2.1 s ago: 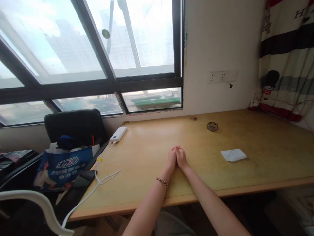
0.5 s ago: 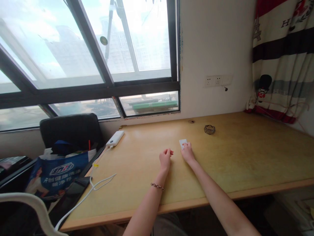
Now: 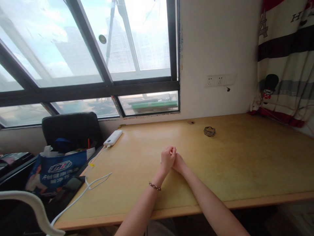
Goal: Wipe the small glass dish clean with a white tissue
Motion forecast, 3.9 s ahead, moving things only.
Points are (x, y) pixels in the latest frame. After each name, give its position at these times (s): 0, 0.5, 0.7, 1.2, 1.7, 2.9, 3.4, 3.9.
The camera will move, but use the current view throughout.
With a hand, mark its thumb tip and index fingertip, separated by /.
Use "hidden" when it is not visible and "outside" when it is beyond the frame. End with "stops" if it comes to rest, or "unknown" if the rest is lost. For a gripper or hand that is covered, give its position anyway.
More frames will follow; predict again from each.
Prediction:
white tissue: (171, 154) (160, 162) (160, 162) (160, 160) (164, 157) (151, 167) (129, 169) (126, 170)
small glass dish: (210, 131) (210, 131) (210, 131) (208, 133) (163, 130) (140, 138) stops
left hand: (176, 148)/(177, 152) (209, 141)/(210, 137) (211, 141)/(213, 132) (210, 137)/(210, 136) (167, 134)/(166, 133) (156, 181)/(158, 168) (137, 186)/(139, 172) (127, 185)/(132, 173)
right hand: (167, 157)/(165, 156) (155, 177)/(154, 171) (155, 176)/(155, 170) (155, 174)/(156, 169) (158, 171)/(158, 171) (162, 168)/(158, 172) (178, 196)/(173, 192) (177, 198)/(173, 195)

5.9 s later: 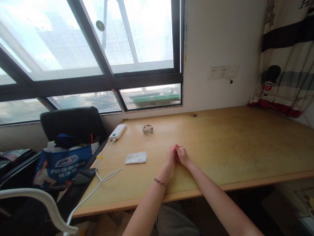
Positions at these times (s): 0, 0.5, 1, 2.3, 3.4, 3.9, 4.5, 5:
white tissue: (136, 158) (136, 158) (136, 158) (177, 145) (176, 144) (176, 145) (179, 146) (179, 146)
right hand: (177, 145)/(176, 157) (177, 145)/(175, 157) (177, 146)/(176, 157) (182, 143)/(179, 152) (182, 142)/(183, 140) (183, 143)/(181, 143) (186, 141)/(184, 141) (188, 141)/(186, 141)

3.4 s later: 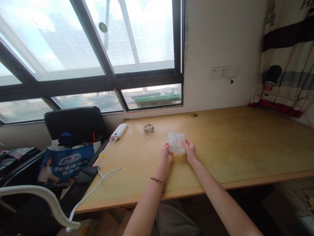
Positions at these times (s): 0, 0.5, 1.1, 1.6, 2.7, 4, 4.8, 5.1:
left hand: (171, 144)/(171, 142) (174, 144)/(173, 143) (172, 142)/(174, 142) (178, 146)/(175, 142) (172, 142)/(172, 140) (170, 142)/(171, 141) stops

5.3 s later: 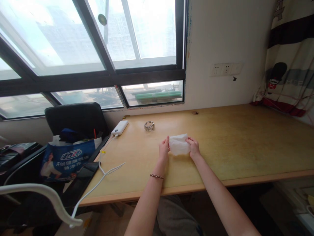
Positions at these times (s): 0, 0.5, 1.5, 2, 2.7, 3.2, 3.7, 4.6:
white tissue: (179, 145) (179, 146) (182, 144) (182, 146) (184, 142) (180, 145) (185, 141) (183, 143)
small glass dish: (149, 126) (149, 126) (149, 126) (150, 125) (177, 135) (176, 137) (182, 139) (176, 138)
left hand: (170, 138)/(172, 140) (169, 138)/(172, 140) (160, 134)/(159, 132) (154, 130)/(151, 127) (178, 143)/(177, 140) (175, 146)/(177, 143) (180, 147)/(177, 138) (178, 143)/(175, 144)

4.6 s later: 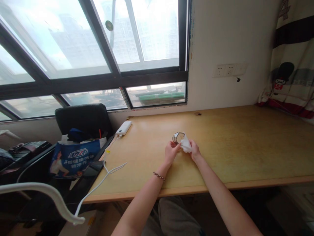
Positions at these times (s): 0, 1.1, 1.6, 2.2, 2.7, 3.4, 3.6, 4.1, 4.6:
white tissue: (185, 144) (184, 143) (182, 147) (185, 146) (183, 150) (184, 144) (183, 150) (185, 147) (183, 150)
small glass dish: (179, 139) (182, 143) (179, 147) (180, 145) (180, 148) (179, 146) (179, 148) (181, 145) (179, 149)
left hand: (180, 144)/(177, 144) (182, 146)/(180, 144) (178, 144)/(177, 146) (178, 142)/(182, 144) (177, 143)/(181, 148) (180, 146)/(180, 150) (178, 145)/(179, 151) (185, 149)/(182, 149) (178, 145)/(178, 151)
right hand: (189, 139)/(184, 140) (183, 143)/(184, 142) (181, 145)/(181, 145) (185, 142)/(186, 145) (182, 145)/(182, 147) (184, 143)/(184, 146) (181, 147)/(182, 149) (185, 142)/(185, 150) (182, 146)/(183, 150)

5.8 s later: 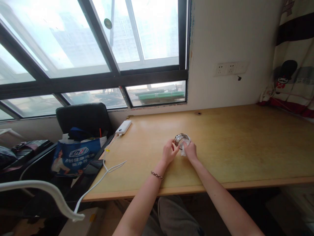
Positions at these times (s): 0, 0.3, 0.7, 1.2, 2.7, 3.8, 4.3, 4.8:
white tissue: (184, 146) (183, 143) (180, 150) (182, 143) (167, 144) (180, 145) (184, 145) (176, 142)
left hand: (179, 147)/(177, 142) (182, 150)/(180, 147) (177, 144)/(175, 147) (177, 142)/(184, 141) (168, 140)/(168, 141) (179, 146)/(181, 145) (182, 146)/(186, 147) (181, 147)/(184, 142)
right hand: (185, 142)/(184, 141) (187, 144)/(185, 138) (181, 144)/(179, 146) (184, 143)/(185, 138) (187, 141)/(183, 144) (184, 142)/(184, 145) (187, 141)/(184, 143) (183, 142)/(181, 143)

